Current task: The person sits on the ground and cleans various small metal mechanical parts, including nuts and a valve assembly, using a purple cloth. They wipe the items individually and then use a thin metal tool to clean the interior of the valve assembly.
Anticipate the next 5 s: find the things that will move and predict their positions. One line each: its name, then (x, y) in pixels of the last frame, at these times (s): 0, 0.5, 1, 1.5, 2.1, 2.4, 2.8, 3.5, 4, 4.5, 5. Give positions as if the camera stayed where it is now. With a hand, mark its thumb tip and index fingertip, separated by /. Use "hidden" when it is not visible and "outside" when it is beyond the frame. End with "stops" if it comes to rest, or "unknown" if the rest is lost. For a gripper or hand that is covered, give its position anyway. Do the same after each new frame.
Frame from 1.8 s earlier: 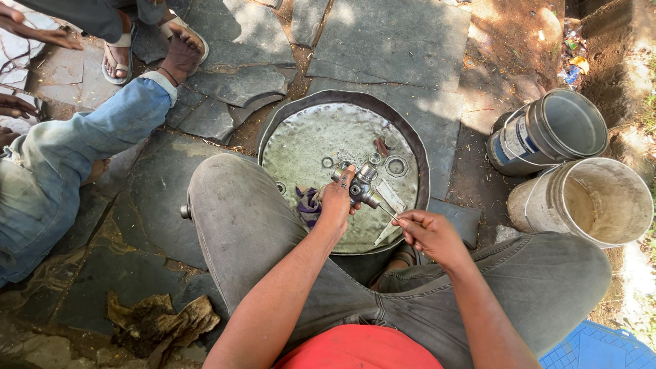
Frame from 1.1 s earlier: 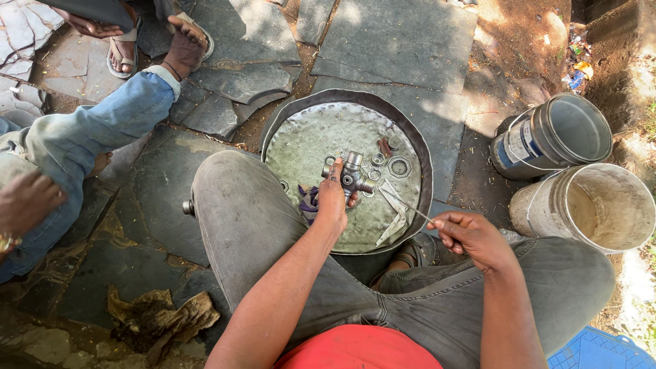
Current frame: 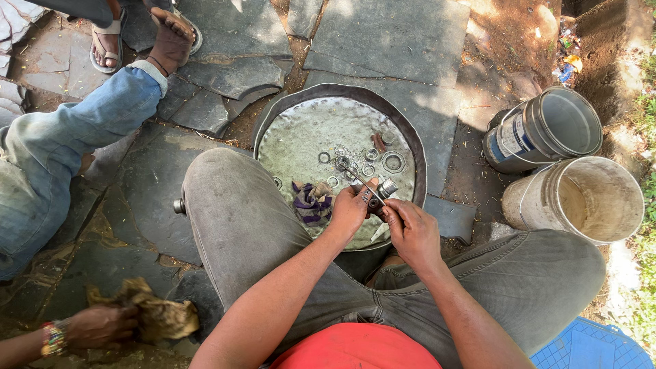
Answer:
cross-shaped metal valve assembly: (373, 199) (369, 196) (362, 190) (365, 193) (368, 197) (362, 192) (362, 190) (372, 201) (363, 192) (358, 187) (353, 186)
thin metal rod tool: (369, 190) (368, 190) (374, 193) (382, 190) (371, 187) (373, 191) (396, 181) (371, 189) (371, 190) (383, 190) (378, 196)
left hand: (374, 180)/(373, 199) (367, 175)/(368, 192) (358, 168)/(360, 186) (362, 173)/(364, 188) (366, 176)/(368, 192) (358, 170)/(361, 186) (358, 168)/(358, 185) (373, 181)/(372, 199) (361, 170)/(362, 188) (351, 165)/(354, 183) (347, 162)/(353, 181)
right hand: (384, 210)/(387, 202) (386, 212)/(390, 206) (397, 215)/(397, 205) (406, 210)/(405, 202) (395, 213)/(393, 206) (399, 215)/(395, 212) (415, 208)/(409, 205) (393, 209)/(395, 201) (394, 211)/(395, 203) (406, 208)/(407, 202) (400, 212)/(400, 205)

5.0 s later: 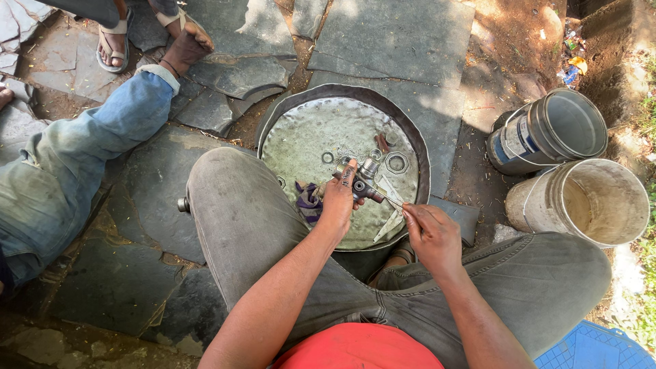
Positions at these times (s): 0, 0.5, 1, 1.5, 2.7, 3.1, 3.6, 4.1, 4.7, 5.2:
cross-shaped metal valve assembly: (360, 186) (359, 185) (380, 199) (375, 205) (345, 173) (346, 172) (360, 179) (353, 182) (344, 186) (339, 187)
thin metal rod tool: (384, 196) (402, 191) (417, 187) (420, 181) (421, 203) (426, 201) (433, 188) (429, 187) (410, 185) (391, 201)
left hand: (353, 162)/(359, 180) (349, 165)/(357, 172) (377, 191)/(374, 184) (379, 193)/(375, 201) (335, 162)/(344, 170) (337, 163)/(347, 171) (359, 177)/(361, 172) (343, 162)/(357, 164) (334, 162)/(349, 169) (328, 160)/(341, 168)
right hand: (406, 212)/(407, 206) (421, 205)/(419, 202) (415, 199)/(410, 200) (424, 200)/(418, 198) (437, 215)/(430, 206) (442, 212)/(436, 204) (439, 199)/(430, 191) (431, 205)/(424, 202) (426, 204)/(417, 194) (416, 217)/(405, 204)

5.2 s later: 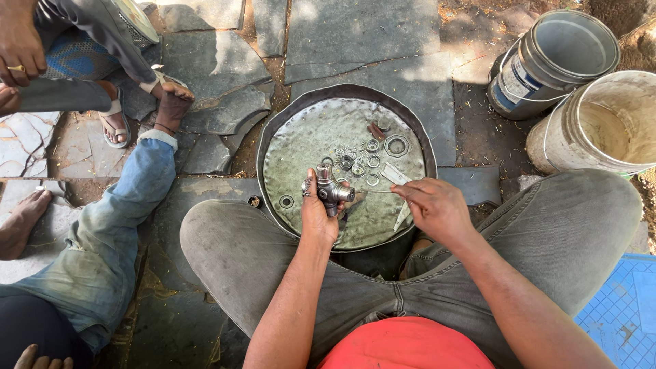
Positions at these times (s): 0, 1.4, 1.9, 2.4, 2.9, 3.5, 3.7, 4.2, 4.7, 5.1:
cross-shaped metal valve assembly: (329, 192) (334, 192) (334, 193) (329, 198) (330, 199) (330, 197) (329, 196) (322, 198) (325, 194) (350, 197)
thin metal rod tool: (378, 192) (374, 197) (371, 211) (366, 224) (370, 223) (367, 212) (365, 216) (365, 231) (380, 216) (371, 200)
left hand: (309, 171)/(326, 173) (320, 170)/(335, 174) (317, 172)/(331, 177) (310, 172)/(325, 183) (312, 172)/(326, 181) (311, 173)/(322, 177) (310, 173)/(320, 178) (302, 174)/(318, 184) (302, 173)/(317, 176) (342, 177)/(344, 177)
right hand: (409, 200)/(393, 191) (400, 206)/(382, 194) (386, 218)/(375, 220) (380, 231)/(369, 238) (383, 228)/(373, 236) (389, 219)/(373, 208) (383, 225)/(372, 220) (374, 232)/(361, 243) (388, 219)/(375, 226) (384, 213)/(373, 203)

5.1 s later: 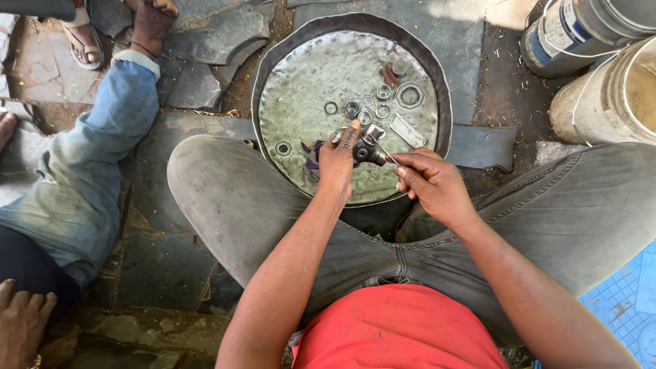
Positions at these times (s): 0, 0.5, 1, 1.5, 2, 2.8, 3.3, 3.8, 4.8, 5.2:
cross-shaped metal valve assembly: (362, 150) (368, 150) (364, 150) (360, 147) (342, 144) (350, 147) (346, 146) (344, 143) (368, 151) (367, 148)
thin metal rod tool: (387, 155) (367, 154) (367, 155) (395, 153) (394, 155) (395, 161) (392, 161) (394, 158) (355, 161) (362, 160)
left hand: (356, 126)/(356, 127) (364, 129)/(367, 134) (355, 128)/(356, 135) (347, 122)/(357, 130) (320, 119)/(341, 124) (333, 121)/(345, 129) (327, 121)/(342, 128) (323, 121)/(339, 125) (363, 135)/(367, 137) (358, 128)/(360, 137)
right hand: (400, 170)/(390, 159) (386, 171)/(379, 159) (392, 172)/(385, 160) (405, 161)/(402, 152) (422, 164)/(419, 157) (415, 168)/(412, 162) (407, 172)/(409, 167) (417, 166)/(414, 158) (388, 176)/(370, 160) (394, 173)/(378, 159)

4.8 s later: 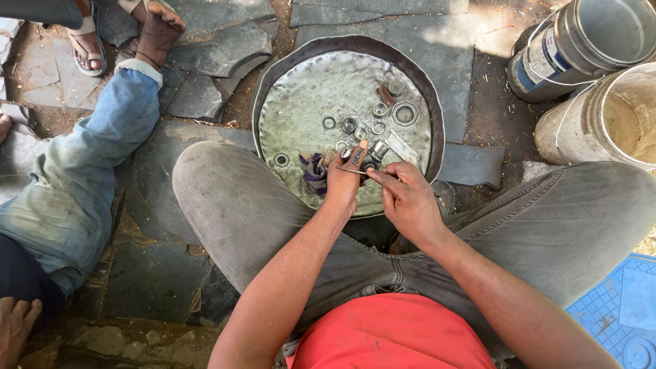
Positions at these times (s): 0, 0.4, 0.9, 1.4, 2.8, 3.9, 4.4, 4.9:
cross-shaped metal valve assembly: (366, 163) (365, 160) (363, 160) (347, 153) (351, 162) (356, 155) (369, 162) (365, 160)
thin metal rod tool: (355, 171) (362, 170) (392, 151) (397, 166) (384, 189) (381, 174) (356, 175) (365, 172)
left hand: (362, 147)/(365, 150) (357, 141)/(358, 150) (351, 137)/(354, 145) (329, 131)/(347, 141) (337, 131)/(346, 142) (340, 129)/(350, 139) (358, 138)/(363, 148) (351, 134)/(357, 145)
right hand: (386, 187)/(370, 171) (392, 185)/(377, 170) (412, 174)/(401, 163) (429, 178)/(418, 165) (397, 197)/(386, 194) (400, 186)/(390, 181) (380, 188)/(371, 175) (388, 183)/(382, 172)

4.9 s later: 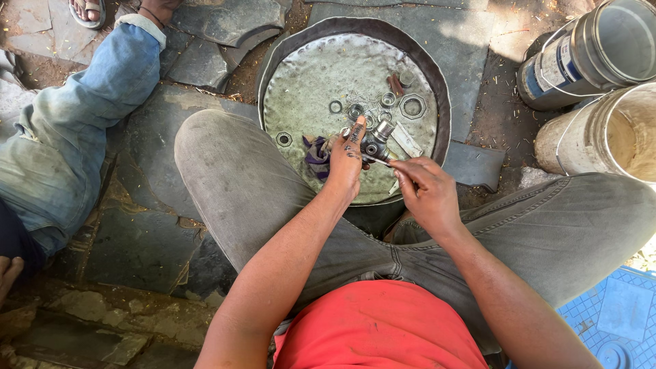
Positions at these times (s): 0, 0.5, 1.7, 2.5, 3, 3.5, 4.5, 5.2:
cross-shaped metal valve assembly: (372, 148) (377, 152) (371, 150) (359, 142) (362, 142) (367, 143) stops
thin metal rod tool: (375, 159) (370, 162) (366, 166) (406, 165) stops
left hand: (362, 120)/(365, 132) (367, 124)/(370, 134) (358, 123)/(365, 129) (342, 115)/(359, 131) (344, 115)/(362, 134) (351, 117)/(366, 136) (355, 117)/(366, 136) (356, 119)/(366, 136)
right hand: (397, 172)/(393, 161) (389, 174)/(388, 166) (387, 183)/(384, 176) (429, 175)/(427, 166) (428, 174)/(423, 164) (421, 174)/(416, 161) (411, 172)/(409, 164) (411, 172)/(410, 164)

